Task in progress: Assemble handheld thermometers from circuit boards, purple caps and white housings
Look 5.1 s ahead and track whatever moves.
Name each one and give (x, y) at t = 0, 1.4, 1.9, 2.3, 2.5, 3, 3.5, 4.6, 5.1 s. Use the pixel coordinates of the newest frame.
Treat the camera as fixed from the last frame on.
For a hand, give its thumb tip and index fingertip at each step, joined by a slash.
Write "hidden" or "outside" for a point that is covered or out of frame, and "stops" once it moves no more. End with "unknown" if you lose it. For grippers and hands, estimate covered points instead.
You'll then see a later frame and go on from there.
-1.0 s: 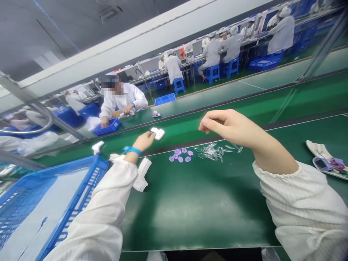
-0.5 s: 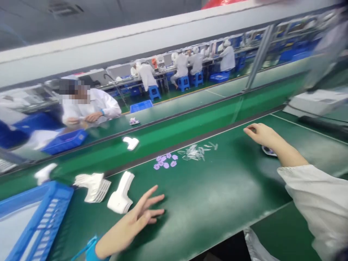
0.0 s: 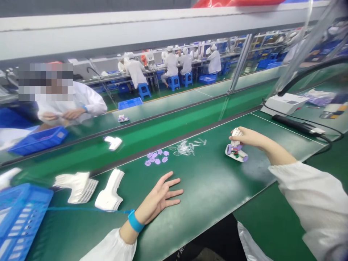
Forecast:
thermometer body with circuit board and purple display: (236, 149) (155, 178) (156, 178) (163, 179) (162, 181) (152, 193) (150, 188) (149, 170) (149, 168)
white housing shell: (110, 190) (110, 190) (110, 190) (110, 190) (110, 190) (110, 190) (112, 177) (159, 174) (159, 174)
left hand: (168, 182)/(174, 171) (163, 183)/(166, 187) (164, 182)/(167, 186) (164, 182)/(168, 186) (165, 182)/(168, 188) (166, 184)/(172, 181) (158, 176)/(165, 176) (155, 176)/(156, 169) (156, 178)/(156, 170)
right hand: (226, 136)/(232, 136) (166, 180)/(164, 180) (167, 180)/(166, 182) (182, 147)/(184, 149) (186, 147)/(190, 147) (137, 170)/(129, 171) (128, 168)/(122, 165) (172, 171)/(163, 163) (172, 173)/(162, 165)

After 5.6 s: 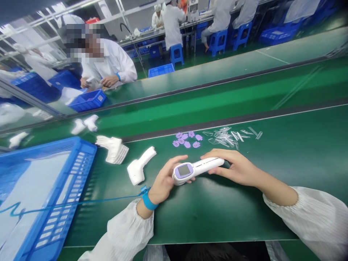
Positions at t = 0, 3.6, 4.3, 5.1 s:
thermometer body with circuit board and purple display: (193, 170) (206, 163) (189, 182) (180, 177)
white housing shell: (197, 166) (199, 153) (186, 182) (177, 178)
left hand: (174, 172)/(188, 159) (167, 135)/(187, 110) (198, 183)/(194, 158) (182, 168)/(181, 161)
right hand: (207, 172)/(199, 161) (207, 174)/(180, 155) (201, 180)/(180, 172) (195, 145)/(190, 148)

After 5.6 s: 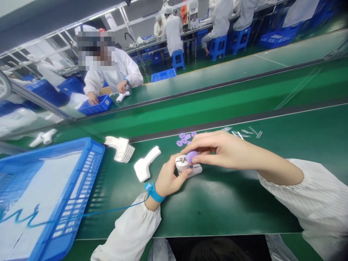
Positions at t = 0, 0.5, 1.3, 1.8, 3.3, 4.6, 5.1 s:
thermometer body with circuit board and purple display: (186, 167) (186, 168) (180, 162) (190, 163) (200, 167) (212, 195) (211, 189)
white housing shell: (185, 168) (185, 169) (178, 163) (192, 161) (199, 164) (208, 198) (208, 193)
purple cap: (191, 157) (185, 159) (183, 158) (180, 164) hidden (216, 179) (211, 174)
left hand: (190, 169)/(186, 156) (193, 172)/(189, 155) (186, 167)/(187, 153) (191, 168)/(190, 159) (182, 163)/(190, 163) unknown
right hand: (191, 162)/(181, 156) (182, 161)/(183, 158) (179, 163)/(183, 161) (192, 166)/(192, 163) (191, 163)/(199, 175) (221, 143)/(185, 114) unknown

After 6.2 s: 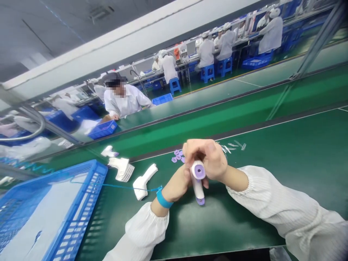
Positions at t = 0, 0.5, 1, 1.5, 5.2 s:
thermometer body with circuit board and purple display: (198, 180) (168, 160) (175, 195) hidden (131, 134)
white housing shell: (196, 182) (169, 162) (175, 197) hidden (131, 133)
white housing shell: (144, 181) (144, 181) (144, 181) (144, 181) (140, 194)
left hand: (185, 164)/(205, 168) (179, 160)/(165, 156) (162, 144)/(194, 159) (192, 162)/(206, 166) (145, 203)/(134, 185)
right hand: (205, 142)/(187, 165) (173, 160)/(170, 151) (179, 197)/(168, 200) (196, 164)/(174, 176) unknown

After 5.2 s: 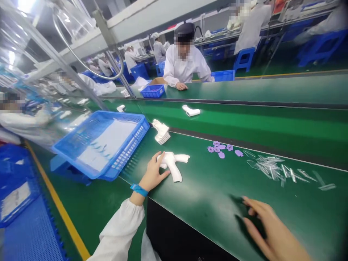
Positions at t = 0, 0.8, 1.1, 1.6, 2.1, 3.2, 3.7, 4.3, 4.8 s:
white housing shell: (171, 164) (180, 155) (207, 169) (337, 231) (218, 215) outside stops
white housing shell: (181, 158) (168, 155) (164, 155) stops
thermometer body with circuit board and purple display: hidden outside outside outside (231, 185) (221, 188) (220, 188) (224, 191) (222, 188)
left hand: (169, 170)/(165, 153) (163, 159)/(164, 151) (157, 160)/(157, 155) (209, 188)/(212, 186) (228, 180)/(228, 182) (223, 196)/(224, 195) stops

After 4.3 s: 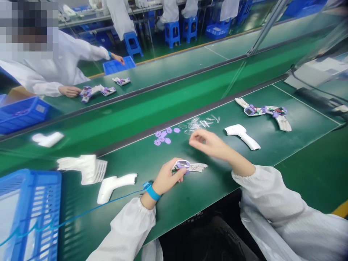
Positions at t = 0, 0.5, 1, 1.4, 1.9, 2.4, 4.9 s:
white housing shell: (241, 135) (241, 135) (241, 135) (240, 133) (185, 163) (184, 163) (229, 183)
thermometer body with circuit board and purple display: (185, 167) (183, 168) (186, 167) (184, 163) (177, 158) (182, 161) (216, 186)
left hand: (187, 168)/(187, 165) (187, 169)/(186, 167) (186, 167)/(186, 166) (179, 159)/(181, 156) (171, 154)/(180, 153) (181, 164)/(183, 155) (193, 164)/(200, 136)
right hand: (190, 141)/(193, 142) (190, 161)/(192, 164) (202, 130)/(207, 130) (240, 139)/(246, 133) (199, 163)/(191, 153) (195, 167)/(189, 157) (231, 166)/(199, 152)

